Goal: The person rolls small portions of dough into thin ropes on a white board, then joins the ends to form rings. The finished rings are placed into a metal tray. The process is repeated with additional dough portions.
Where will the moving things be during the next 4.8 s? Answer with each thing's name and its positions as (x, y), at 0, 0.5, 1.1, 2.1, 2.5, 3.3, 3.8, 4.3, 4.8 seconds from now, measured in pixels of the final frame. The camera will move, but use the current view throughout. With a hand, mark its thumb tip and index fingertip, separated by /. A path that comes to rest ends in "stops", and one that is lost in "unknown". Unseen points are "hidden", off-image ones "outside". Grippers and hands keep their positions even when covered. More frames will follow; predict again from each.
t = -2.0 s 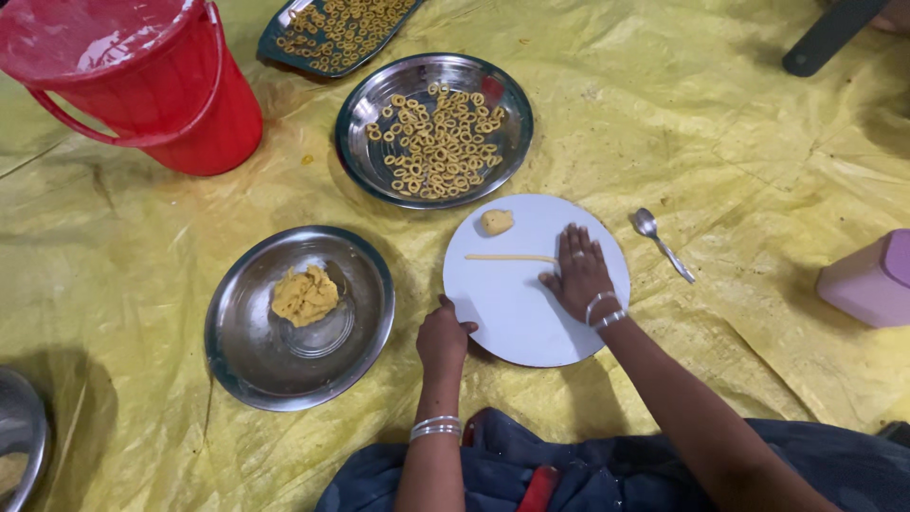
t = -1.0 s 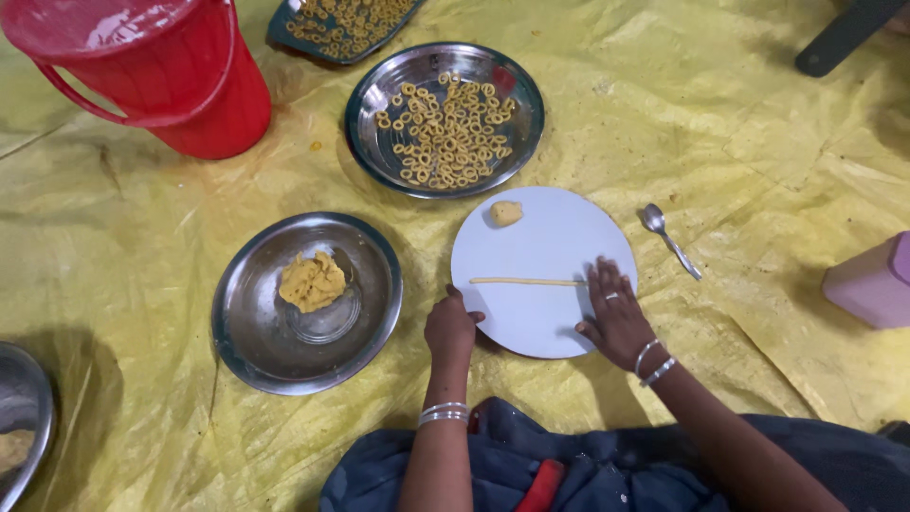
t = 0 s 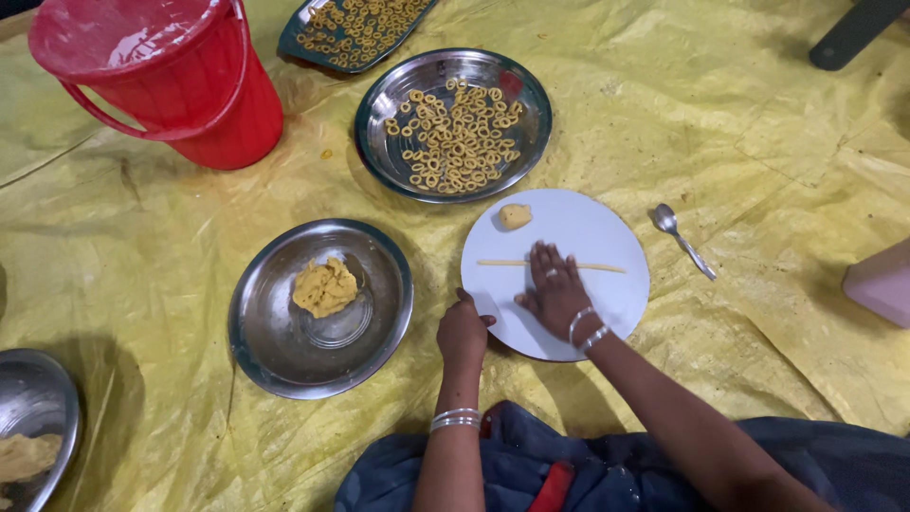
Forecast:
thin dough rope: (550, 265) (547, 268) (549, 267) (546, 295) (544, 285) (551, 289) (549, 290) (544, 273) (547, 266)
left hand: (489, 317)/(457, 291) (490, 321)/(454, 292) (488, 329)/(468, 299) (462, 293)/(449, 291) (459, 289)/(447, 291) (456, 295)/(446, 290) stops
right hand: (518, 301)/(535, 253) (511, 303)/(530, 257) (500, 301)/(520, 254) (478, 353)/(489, 292) (479, 326)/(473, 275) (494, 356)/(505, 290) (502, 344)/(521, 284) (521, 306)/(548, 257) (545, 285)/(573, 238)

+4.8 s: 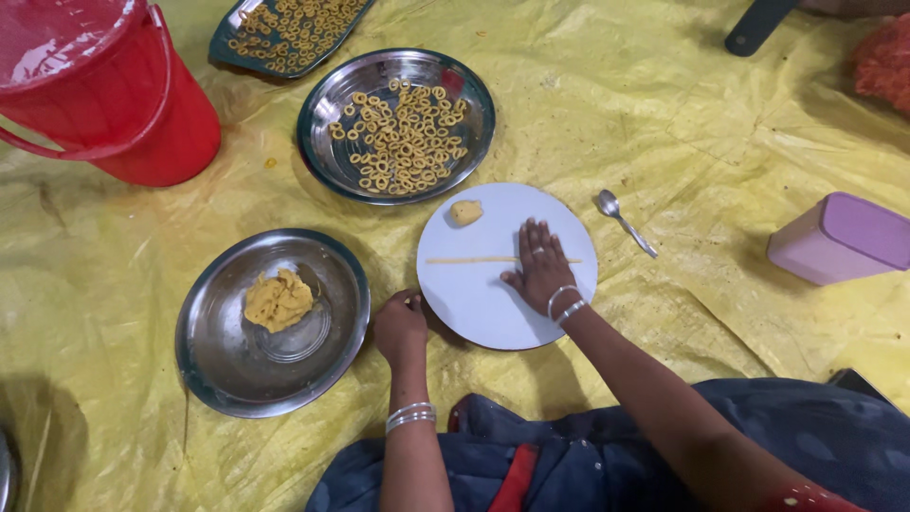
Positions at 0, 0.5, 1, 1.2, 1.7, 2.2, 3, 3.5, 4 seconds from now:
thin dough rope: (503, 259) (500, 290) (498, 285) (502, 290) (492, 286) (483, 280) (470, 287) stops
left hand: (417, 296)/(412, 292) (419, 296)/(414, 291) (418, 294)/(412, 287) (420, 294)/(416, 288) (525, 296)/(541, 300) (500, 274)/(497, 268) (509, 284)/(505, 274) (506, 282)/(503, 272) (513, 288)/(505, 270)
right hand: (503, 277)/(526, 229) (531, 305)/(549, 254) (532, 301)/(543, 247) (572, 291)/(578, 253) (570, 276)/(571, 276) (540, 274)/(540, 272) (525, 279)/(524, 272) stops

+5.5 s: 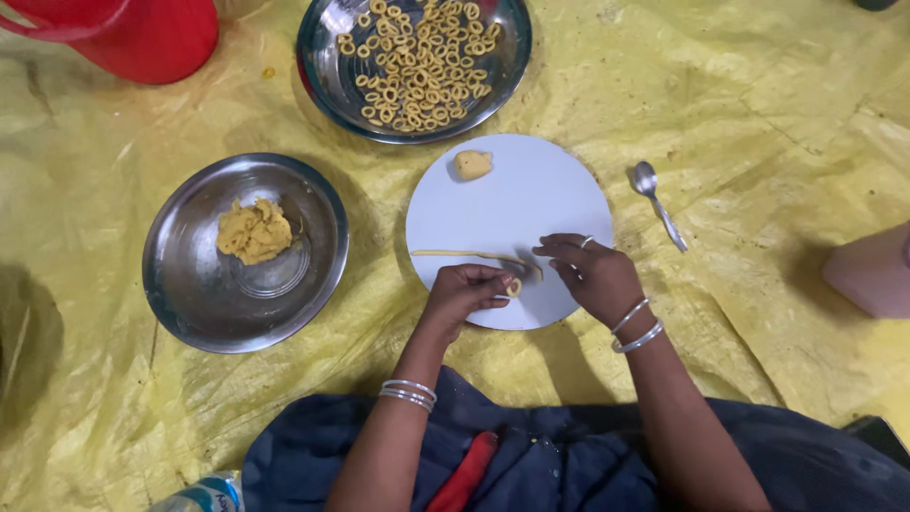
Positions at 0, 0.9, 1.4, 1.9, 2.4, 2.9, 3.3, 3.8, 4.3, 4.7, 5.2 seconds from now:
small dough ring: (512, 287) (483, 213) hidden hidden hidden hidden hidden hidden hidden hidden hidden
left hand: (505, 283)/(508, 276) (474, 222)/(475, 212) (523, 407)/(518, 399) (555, 441)/(515, 436) (533, 381)/(529, 382) (555, 439)/(566, 417) (556, 427)/(547, 422) (551, 419)/(535, 413) (564, 398)/(546, 404) (548, 397)/(550, 393) (531, 396)/(545, 399)
right hand: (557, 267)/(540, 252) (617, 359)/(606, 348) (616, 359)/(610, 348) (628, 378)/(620, 364) (619, 375)/(610, 361) (615, 372)/(605, 357) (612, 369)/(603, 355) (600, 362)/(593, 350) (595, 357)/(589, 343) (626, 351)/(625, 308) outside/(541, 498)

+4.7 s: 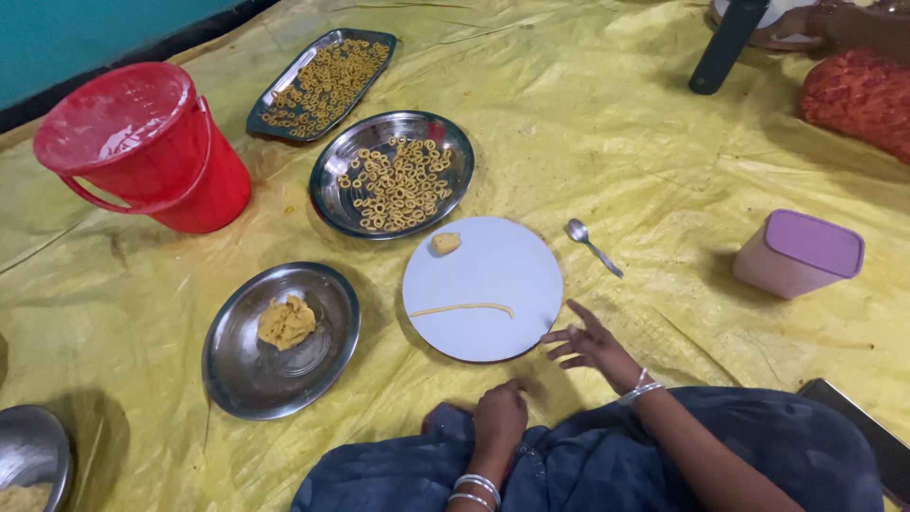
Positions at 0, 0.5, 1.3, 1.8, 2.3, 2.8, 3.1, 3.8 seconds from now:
left hand: (524, 393)/(527, 391) (512, 399)/(526, 401) (513, 402)/(513, 405) (449, 324)/(449, 322) (418, 306)/(416, 299) (420, 309)/(412, 294) (449, 313)/(419, 284) (413, 312)/(416, 292)
right hand: (570, 330)/(567, 303) (582, 384)/(490, 399) (558, 373)/(541, 359) (540, 308)/(519, 309) (502, 304)/(504, 299) (483, 330)/(489, 290) (469, 320)/(480, 276) (469, 342)/(484, 294)

